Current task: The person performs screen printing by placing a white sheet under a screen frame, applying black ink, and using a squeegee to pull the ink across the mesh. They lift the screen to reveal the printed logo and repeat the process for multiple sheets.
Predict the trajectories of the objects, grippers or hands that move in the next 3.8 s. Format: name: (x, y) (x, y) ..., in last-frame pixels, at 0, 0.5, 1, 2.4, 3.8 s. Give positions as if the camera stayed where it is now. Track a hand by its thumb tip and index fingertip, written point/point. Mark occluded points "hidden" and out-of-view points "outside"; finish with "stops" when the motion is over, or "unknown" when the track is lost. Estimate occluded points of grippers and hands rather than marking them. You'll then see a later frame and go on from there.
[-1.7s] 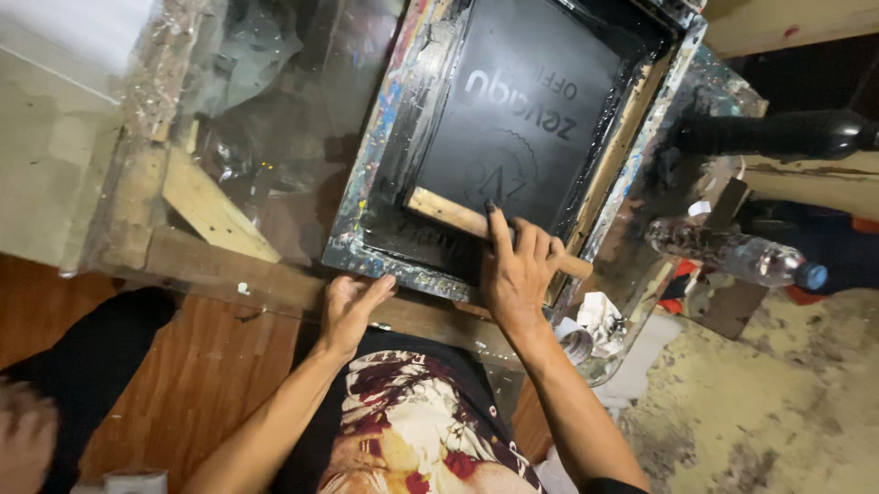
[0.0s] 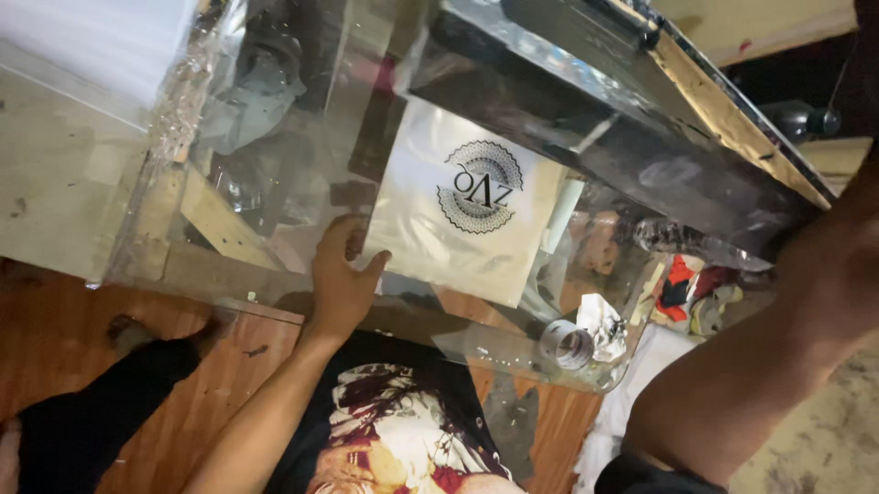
wooden squeegee: hidden hidden (815, 63) (572, 6) (504, 211)
paint-splattered screen printing frame: hidden hidden (591, 110) (495, 147) (511, 149)
clear plastic bag with logo: (477, 185) (478, 188) (435, 183) hidden hidden
left hand: (386, 249)/(373, 231) (398, 252)/(390, 239) (303, 223)/(314, 199) (398, 309)/(382, 316) (398, 298)/(399, 304)

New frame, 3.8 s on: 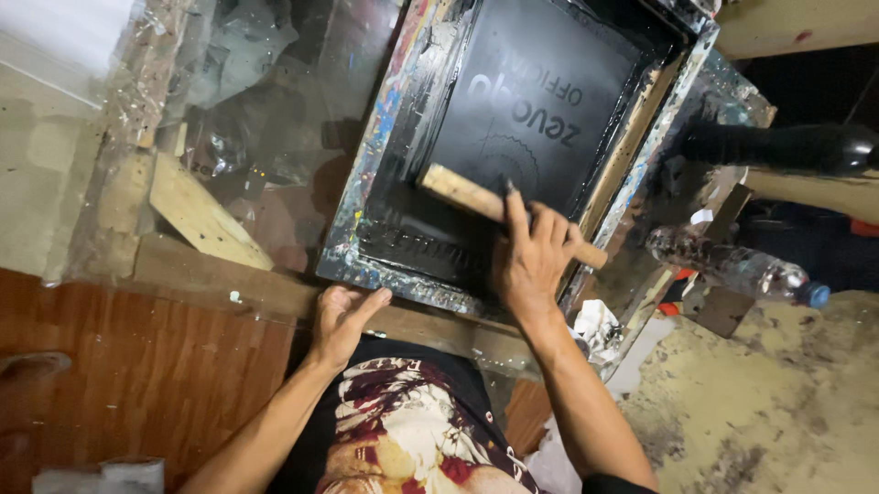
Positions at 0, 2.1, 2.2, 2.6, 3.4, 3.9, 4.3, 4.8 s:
wooden squeegee: (511, 215) outside outside outside (612, 318) (624, 50) (593, 50) (500, 257)
paint-splattered screen printing frame: (525, 137) (676, 102) (674, 105) (650, 127) (559, 155) (512, 141) (513, 139) (511, 133)
clear plastic bag with logo: hidden (501, 239) (505, 242) (410, 220) outside outside outside hidden
left hand: (387, 295)/(388, 300) (401, 270)/(388, 245) (401, 272)/(399, 253) (211, 221)/(203, 191) (348, 349)/(325, 276) (398, 315)/(366, 319) (401, 315)/(374, 319) (386, 294)/(376, 284)
right hand: (501, 237)/(511, 194) outside outside outside (648, 340)/(678, 344) (608, 93)/(621, 26) (586, 84)/(591, 24) (494, 279)/(498, 238)

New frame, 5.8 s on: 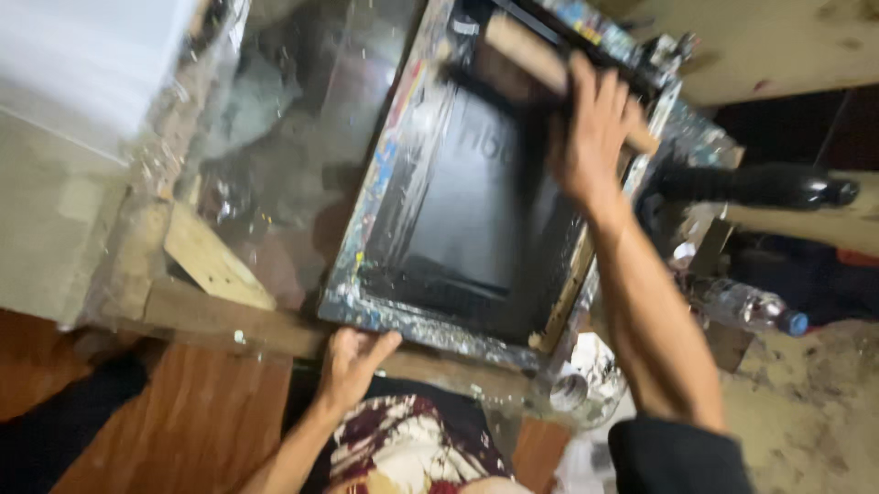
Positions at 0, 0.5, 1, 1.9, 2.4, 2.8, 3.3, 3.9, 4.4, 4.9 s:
wooden squeegee: (570, 85) (746, 317) (802, 263) outside (625, 329) (518, 330) (580, 102) (499, 282) (549, 157) (580, 223)
paint-splattered screen printing frame: (501, 172) (582, 217) (647, 166) (626, 149) (567, 217) (528, 192) (509, 178) (520, 181) (517, 179) (531, 188)
clear plastic bag with logo: hidden hidden (489, 225) (439, 200) (143, 199) outside hidden hidden hidden hidden
left hand: (402, 337)/(386, 365) (483, 399)/(468, 317) (386, 277)/(380, 262) (279, 267)/(271, 229) (277, 367)/(211, 311) (396, 369)/(359, 351) (387, 345)/(360, 343) (384, 321)/(362, 303) (385, 330)/(379, 340) (406, 372)/(362, 375)
right hand: (558, 127)/(578, 61) (769, 375)/(820, 361) (877, 252)/outside outside/(864, 309) (663, 368)/(701, 357) (523, 345)/(519, 303) (574, 133)/(582, 74) (491, 300)/(490, 262) (541, 179)/(553, 130) (584, 241)/(595, 208)

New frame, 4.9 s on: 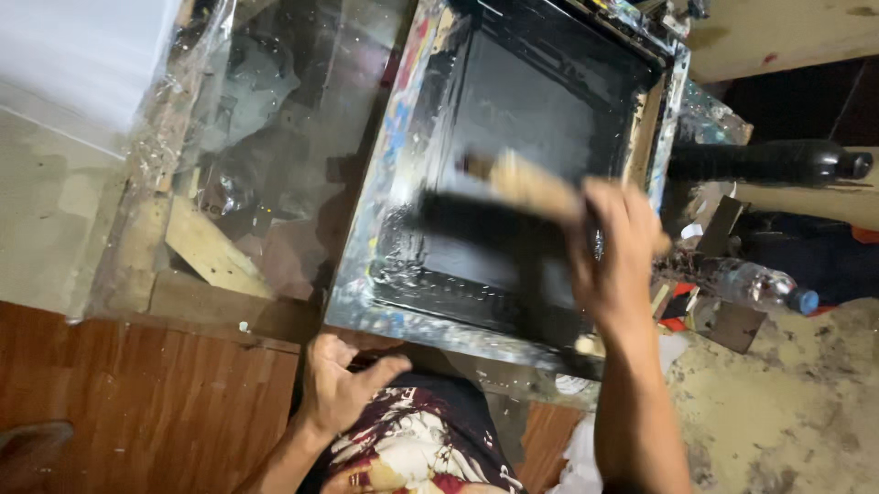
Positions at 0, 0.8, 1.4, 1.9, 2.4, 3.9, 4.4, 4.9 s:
wooden squeegee: (570, 203) (839, 180) (842, 130) (811, 134) (783, 137) (554, 113) (492, 276) (512, 200)
paint-splattered screen printing frame: (522, 172) (603, 158) (599, 150) (585, 152) (572, 153) (512, 177) (506, 163) (507, 164)
clear plastic bag with logo: hidden (482, 204) (473, 216) (480, 211) (277, 222) (135, 222) stops
left hand: (407, 362)/(364, 368) (374, 268)/(369, 263) (392, 285)/(388, 283) (399, 280)/(406, 262) (66, 278)/(68, 257) (395, 342)/(362, 347) (381, 314)/(373, 301) (383, 321)/(381, 325)
right hand: (576, 221)/(584, 187) (841, 264)/(827, 244) (851, 250)/(842, 245) unknown

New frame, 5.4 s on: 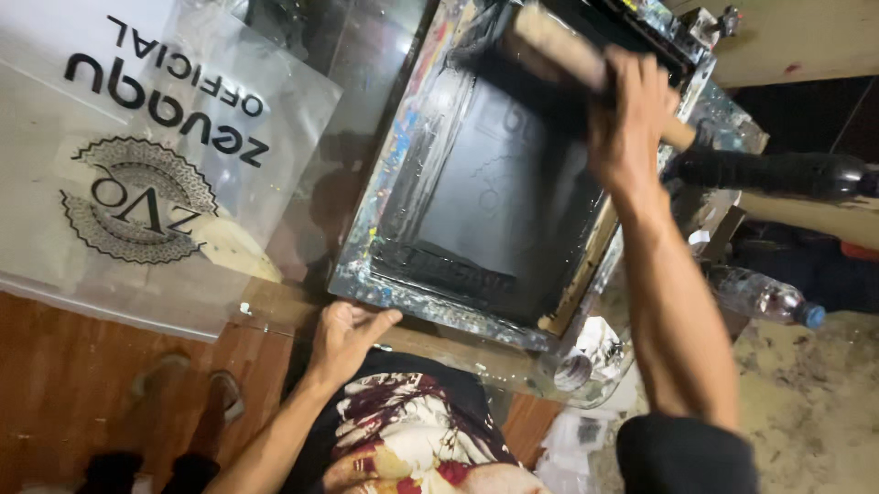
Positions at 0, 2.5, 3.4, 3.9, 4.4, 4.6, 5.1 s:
wooden squeegee: (602, 77) hidden hidden (558, 312) (539, 221) (574, 115) (606, 30)
paint-splattered screen printing frame: (522, 165) hidden hidden (544, 165) (524, 155) (517, 156) (510, 151)
clear plastic bag with logo: hidden (266, 207) outside hidden hidden hidden hidden
left hand: (399, 313)/(377, 339) outside outside (404, 356)/(377, 333) (394, 326)/(364, 319) (391, 323)/(362, 320) (386, 319)/(357, 319)

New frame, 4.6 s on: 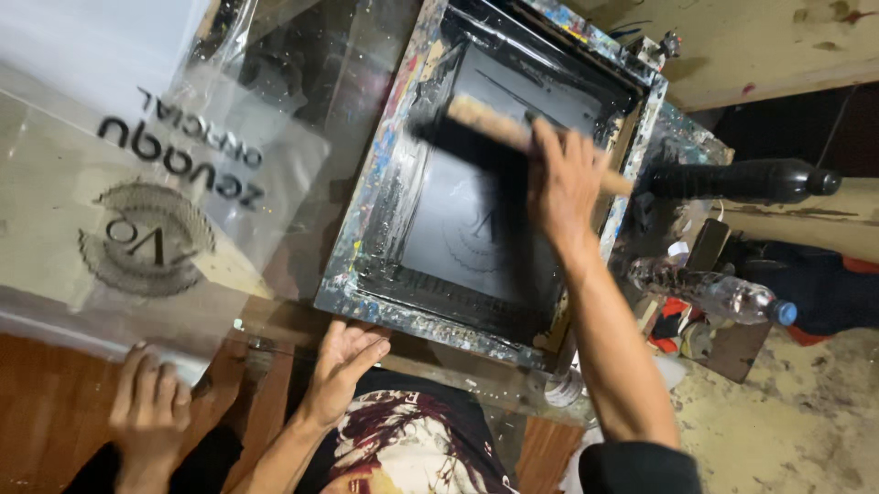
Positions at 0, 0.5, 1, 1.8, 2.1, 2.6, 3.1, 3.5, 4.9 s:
wooden squeegee: (538, 145) (559, 73) (486, 281) (522, 172) (559, 79) (626, 320) (864, 176) (874, 183) (675, 273)
paint-splattered screen printing frame: (494, 185) (488, 182) (504, 175) (503, 182) (488, 181) (547, 184) (603, 174) (596, 181) (529, 188)
clear plastic bag with logo: hidden hidden hidden hidden hidden hidden (475, 222) (473, 224) (1, 191)
left hand: (382, 345)/(355, 344) (377, 342)/(350, 343) (374, 326)/(362, 311) (379, 324)/(378, 326) (377, 322)/(383, 328) (439, 394)/(399, 358) (373, 282)/(352, 249) (370, 274)/(369, 267) outside
right hand: (532, 156)/(535, 118) (555, 104)/(555, 52) (488, 295)/(483, 256) (511, 200)/(524, 152) (535, 112)/(557, 46) (661, 343)/(688, 320) (860, 245)/(862, 238) (874, 248)/outside (675, 311)/(701, 311)

